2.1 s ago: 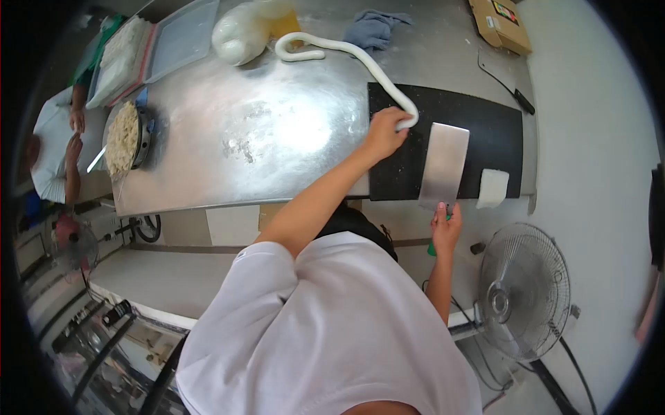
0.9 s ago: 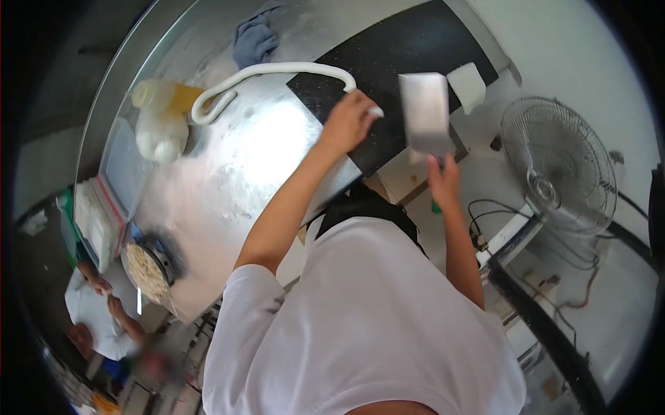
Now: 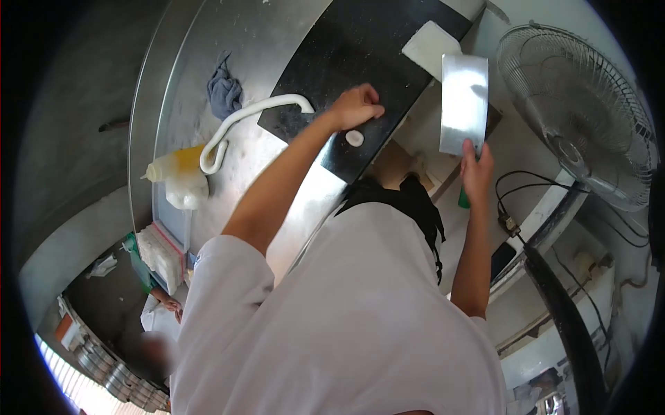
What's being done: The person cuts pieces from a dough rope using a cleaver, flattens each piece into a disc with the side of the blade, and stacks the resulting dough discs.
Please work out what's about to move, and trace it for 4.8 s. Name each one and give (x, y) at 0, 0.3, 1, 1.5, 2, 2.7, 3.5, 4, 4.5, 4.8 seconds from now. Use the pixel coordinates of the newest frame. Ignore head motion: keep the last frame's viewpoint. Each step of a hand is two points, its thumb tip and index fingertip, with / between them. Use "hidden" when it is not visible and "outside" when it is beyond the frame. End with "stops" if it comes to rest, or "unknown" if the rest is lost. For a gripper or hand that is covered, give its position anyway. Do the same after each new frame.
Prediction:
green-handled cleaver: (464, 112) (455, 76) (452, 111) (382, 151) (377, 120) (365, 153) (384, 126) (385, 138) (394, 125) (379, 127)
left hand: (378, 128)/(374, 112) (397, 125)/(377, 84) (396, 118)/(391, 92) (334, 98)/(325, 77) (393, 102)/(390, 58) (386, 158)/(408, 112) (404, 123)/(408, 69) (402, 131)/(404, 77) (413, 118)/(409, 66) (388, 124)/(401, 73)
right hand: (465, 136)/(465, 147) (458, 96)/(460, 109) (457, 122)/(459, 145) (385, 183)/(399, 174) (375, 145)/(398, 127) (358, 177)/(384, 155) (385, 149)/(399, 123) (390, 162)/(404, 131) (399, 152)/(411, 119) (384, 154)/(398, 125)

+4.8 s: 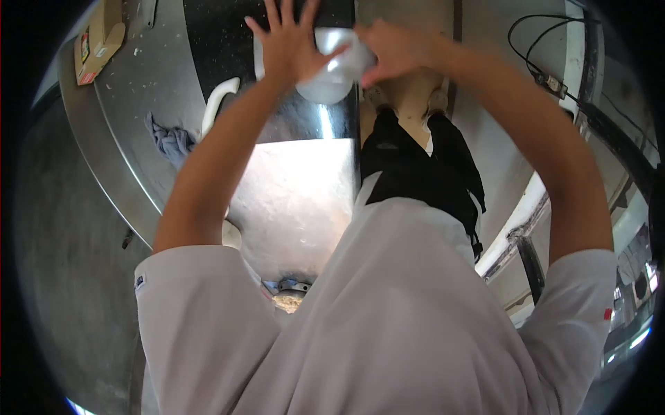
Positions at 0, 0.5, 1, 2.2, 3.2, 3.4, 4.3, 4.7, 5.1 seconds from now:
green-handled cleaver: (339, 57) (330, 38) (377, 80) (340, 70) (236, 73) (233, 86) (443, 27) outside outside
white dough piece: (324, 86) (324, 86) (324, 86) outside outside stops
white dough piece: hidden hidden hidden hidden hidden (238, 127) (323, 78) stops
left hand: (346, 47)/outside (349, 29)/outside (323, 63)/(356, 43) outside (261, 117)/(243, 125) (258, 122)/(243, 127) (320, 69)/(305, 58) (348, 22)/(298, 4) (363, 33)/(322, 14)
right hand: (368, 82)/(359, 40) (360, 62)/(355, 22) (396, 115)/(403, 80) (379, 83)/(386, 65) (262, 38)/(254, 26) (250, 52)/(238, 44) (449, 75)/(463, 69) outside/(437, 6) outside

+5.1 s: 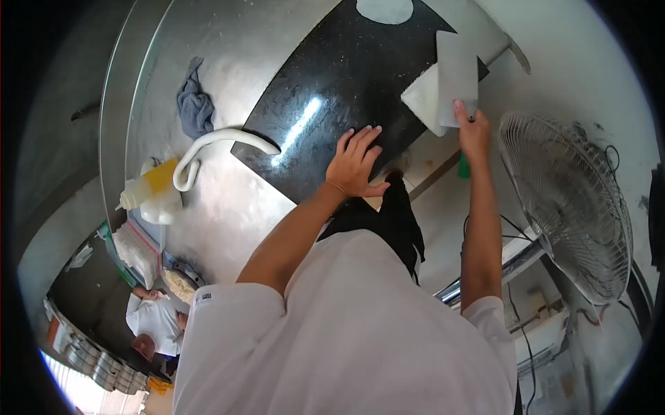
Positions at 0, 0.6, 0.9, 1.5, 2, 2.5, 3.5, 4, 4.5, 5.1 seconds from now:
green-handled cleaver: (458, 86) (440, 206) (378, 195) (362, 163) (362, 169) (363, 175) (384, 158) (380, 144) (395, 156) (413, 169)
left hand: (385, 179)/(378, 148) (394, 136)/(377, 97) (352, 122)/(324, 87) (387, 154)/(406, 107) (384, 171)/(415, 131) (383, 178)/(405, 134) (401, 155)/(411, 100) (392, 152)/(429, 113) unknown
right hand: (453, 107)/(460, 115) (424, 219)/(425, 230) (374, 217)/(391, 210) (354, 190)/(377, 163) (349, 199)/(376, 176) (363, 205)/(383, 176) (384, 183)/(398, 150) (369, 168)/(398, 146) unknown

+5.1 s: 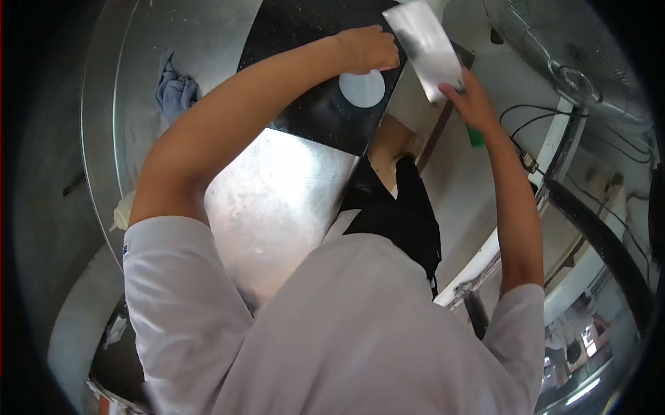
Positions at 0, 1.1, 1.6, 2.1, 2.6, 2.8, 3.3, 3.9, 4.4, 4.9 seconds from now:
green-handled cleaver: (428, 56) (380, 45) (382, 35) (378, 33) (377, 35) (376, 38) (378, 39) (353, 36) (277, 85) (342, 66)
long white dough rope: (178, 65) (178, 65) (178, 65) (178, 65) (178, 65) (178, 65) (178, 65) (185, 136) (197, 134) (197, 134)
white dough piece: (362, 86) outside outside outside outside outside outside stops
white dough piece: hidden hidden hidden hidden hidden hidden hidden hidden (276, 115) (291, 111)
left hand: (368, 76)/(378, 65) outside outside outside outside outside outside (273, 102)/(254, 102) (284, 122)/(267, 122) (293, 111)/(284, 110)
right hand: (440, 87)/(446, 76) (417, 57)/(420, 54) (419, 46)/(417, 38) (416, 45)/(413, 39) (413, 48)/(416, 41) (413, 49)/(413, 40) (415, 49)/(414, 41) (388, 45)/(386, 30) (320, 61)/(309, 51) (377, 86)/(377, 68)

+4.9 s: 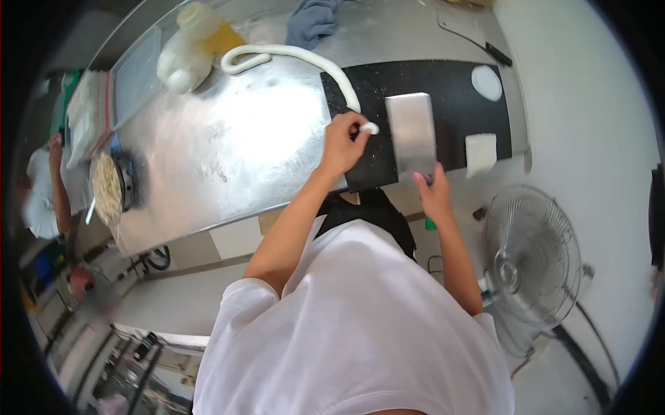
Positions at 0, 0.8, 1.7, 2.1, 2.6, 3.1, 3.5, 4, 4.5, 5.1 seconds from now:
green-handled cleaver: (412, 143) (464, 210) (468, 196) (413, 229) (399, 171) (406, 169) (395, 183) (414, 176) (428, 168) (422, 162)
white dough piece: (370, 129) hidden hidden (401, 165) stops
left hand: (369, 130)/(367, 123) (430, 165)/(436, 142) (432, 177)/(439, 153) (436, 161)/(447, 128) (413, 173)/(440, 141) (416, 177)/(451, 159) (404, 193)/(442, 177) (427, 184)/(460, 164) (441, 174)/(469, 144) (433, 163)/(465, 139)
right hand: (414, 173)/(423, 165) (452, 223)/(448, 226) (462, 201)/(449, 209) (403, 236)/(400, 245) (387, 195)/(408, 188) (391, 185)/(417, 183) (379, 195)/(408, 190) (399, 196)/(429, 188) (416, 192)/(434, 180) (411, 184)/(432, 172)

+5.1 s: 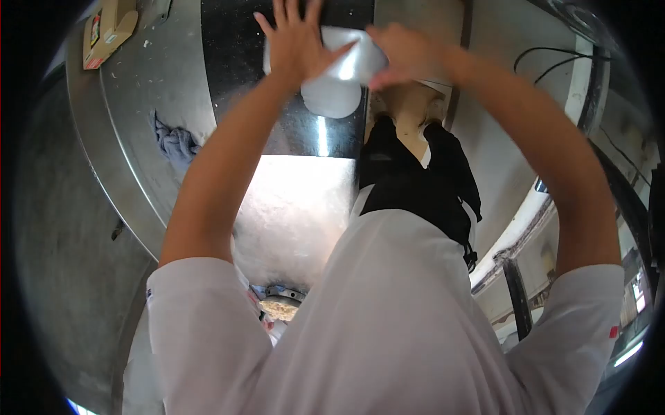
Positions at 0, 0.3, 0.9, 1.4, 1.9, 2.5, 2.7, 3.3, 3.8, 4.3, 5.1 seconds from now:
green-handled cleaver: (345, 56) (344, 39) (360, 49) (388, 33) (371, 104) (345, 45) (346, 30) (326, 20) (250, 125) (252, 131) (442, 62)
white dough piece: (331, 94) (331, 94) (331, 94) (326, 103) (302, 78) outside stops
white dough piece: hidden hidden hidden hidden hidden hidden hidden hidden (267, 147) (259, 154) (329, 94)
left hand: (353, 37)/outside (353, 35)/outside (329, 78)/(359, 51) (323, 77)/(334, 74) (289, 84)/(297, 59) outside outside (244, 120)/(232, 142) (278, 143)/(261, 155) (264, 149)/(257, 156) (318, 42)/(283, 38)
right hand: (375, 81)/(370, 38) (366, 75)/(376, 35) (379, 73)/(384, 43) (416, 76)/(422, 56) (396, 128)/(405, 98) (389, 53)/(393, 33) (389, 36)/(392, 18) (367, 18)/(364, 4) (264, 90)/(247, 83) (280, 103)/(265, 94) (453, 94)/(460, 88)

